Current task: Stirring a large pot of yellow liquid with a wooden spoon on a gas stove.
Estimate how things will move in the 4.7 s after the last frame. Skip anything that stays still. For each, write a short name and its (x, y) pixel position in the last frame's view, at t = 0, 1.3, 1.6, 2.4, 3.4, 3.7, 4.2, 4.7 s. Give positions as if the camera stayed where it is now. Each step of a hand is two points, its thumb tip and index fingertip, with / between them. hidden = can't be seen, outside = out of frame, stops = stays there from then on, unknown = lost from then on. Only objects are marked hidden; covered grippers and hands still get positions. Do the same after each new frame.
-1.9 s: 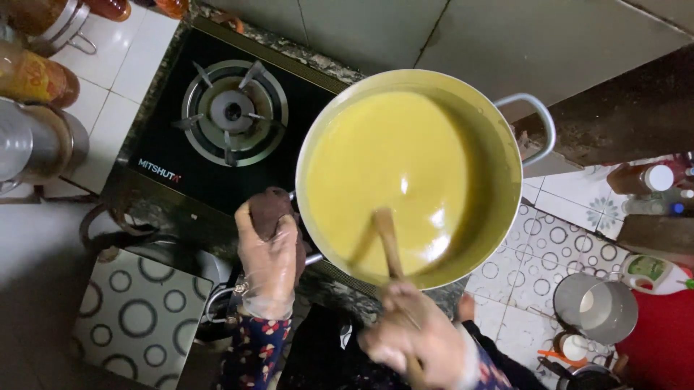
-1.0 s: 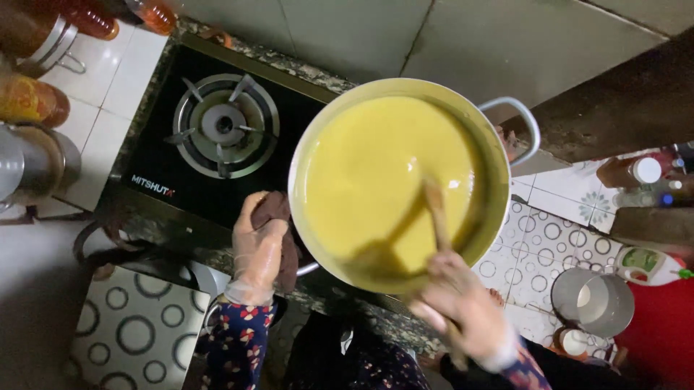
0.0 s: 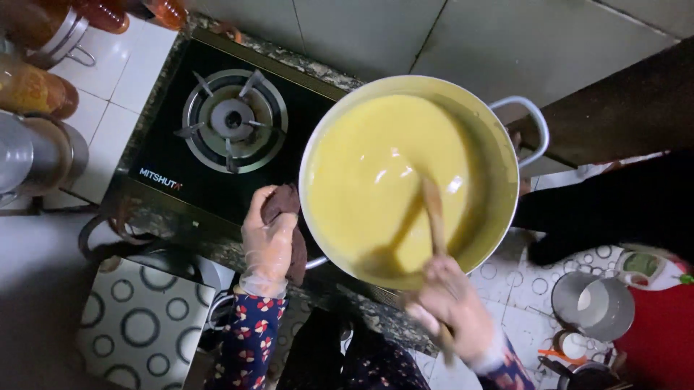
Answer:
long wooden spoon: (439, 247) (445, 264) (405, 230) (422, 230) (395, 278) (439, 269) (388, 279) (374, 258)
right hand: (410, 308)/(403, 315) (419, 315)/(423, 346) (384, 292)/(377, 305) (394, 291)/(396, 307) (397, 360)/(374, 344) (408, 330)/(423, 333) (378, 360)/(380, 365) (397, 371)/(341, 318)

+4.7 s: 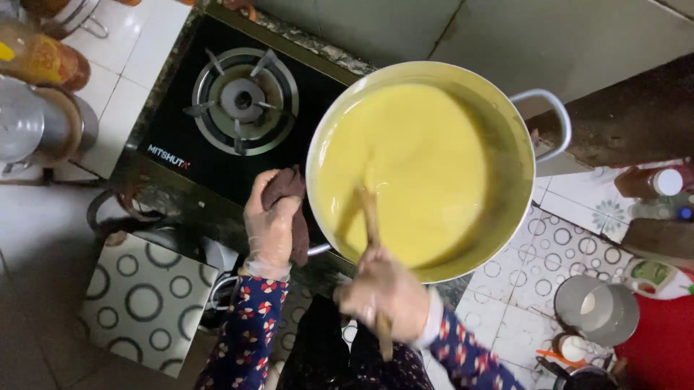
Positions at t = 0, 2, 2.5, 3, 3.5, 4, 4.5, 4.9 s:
long wooden spoon: (374, 247) (435, 276) (490, 218) (450, 281) (471, 212) (437, 245) (433, 266) (474, 215)
right hand: (391, 363)/(337, 306) (440, 318)/(436, 324) (489, 277)/(466, 264) (505, 303)/(474, 299) (477, 252)/(477, 227) (462, 286)/(454, 262) (452, 302)/(440, 274) (476, 252)/(473, 231)

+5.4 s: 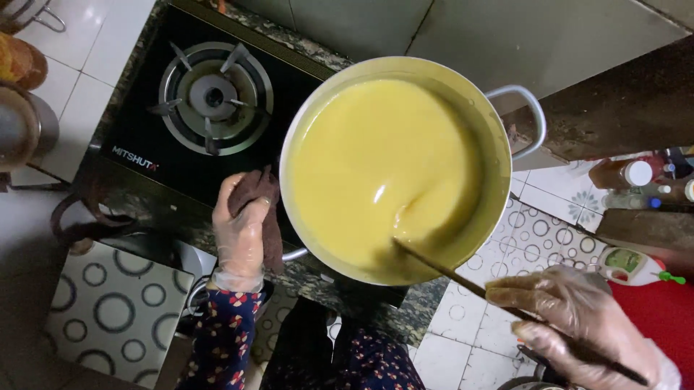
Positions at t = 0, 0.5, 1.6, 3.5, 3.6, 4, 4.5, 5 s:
long wooden spoon: (481, 294) (406, 230) (460, 291) (446, 288) (406, 258) (474, 231) (405, 277) (485, 211)
right hand: (525, 333)/(495, 298) (422, 274)/(418, 254) (524, 337)/(492, 314) (513, 322)/(479, 296) (435, 308)/(419, 279) (481, 292)/(472, 257) (436, 335)/(418, 302) (498, 265)/(495, 231)

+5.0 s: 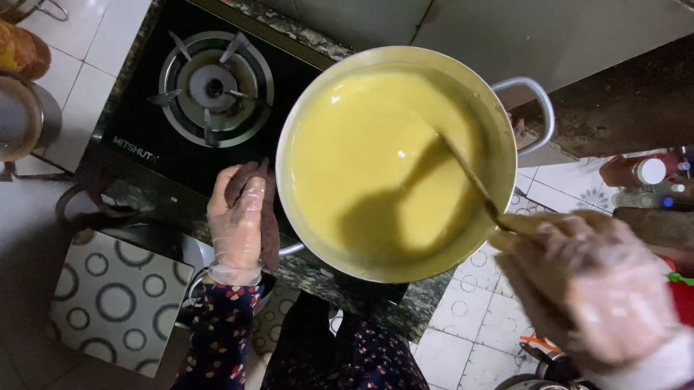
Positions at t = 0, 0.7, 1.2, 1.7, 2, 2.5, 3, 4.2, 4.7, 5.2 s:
long wooden spoon: (490, 208) (408, 238) (412, 271) (420, 238) (413, 252) (449, 250) (419, 276) (458, 243) (396, 226) (375, 238)
right hand: (502, 264)/(500, 229) (444, 280)/(426, 264) (417, 330)/(419, 304) (428, 296)/(424, 272) (426, 312)/(421, 288) (450, 302)/(442, 278) (437, 334)/(433, 309) (466, 301)/(462, 290) (389, 311)/(387, 317) (353, 336)/(373, 337)

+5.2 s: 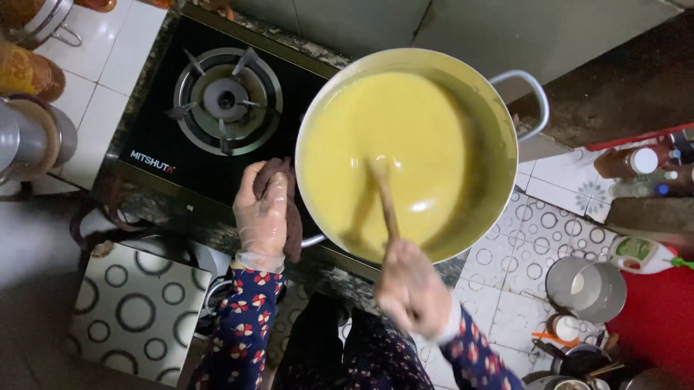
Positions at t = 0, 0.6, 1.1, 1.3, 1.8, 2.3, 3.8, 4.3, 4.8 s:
long wooden spoon: (391, 227) (374, 268) (473, 282) (421, 293) (487, 243) (473, 216) (431, 254) (429, 247) (424, 252)
left hand: (277, 178)/(275, 167) (282, 174)/(279, 164) (284, 176)/(279, 163) (281, 170)/(274, 165) (271, 169)/(266, 165) (271, 170)/(265, 167) (267, 172)/(263, 171) (259, 170)/(259, 166) (245, 169)/(256, 178)
right hand: (377, 321)/(396, 322) (369, 330)/(381, 355) (488, 367)/(478, 370) (440, 383)/(457, 388) (499, 299)/(521, 310) (476, 283)/(480, 296) (462, 321)/(479, 330) (423, 324)/(433, 339) (428, 337)/(434, 351)

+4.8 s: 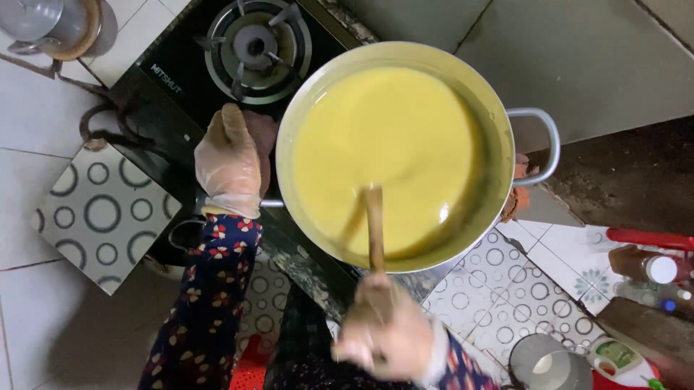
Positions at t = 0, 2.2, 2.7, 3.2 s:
long wooden spoon: (376, 258) (388, 263) (392, 264) (399, 266)
left hand: (233, 109)/(247, 126) (248, 128)/(253, 119) stops
right hand: (342, 340)/(345, 357) (381, 344)/(394, 363) (384, 349)/(397, 362) (398, 352)/(409, 369)

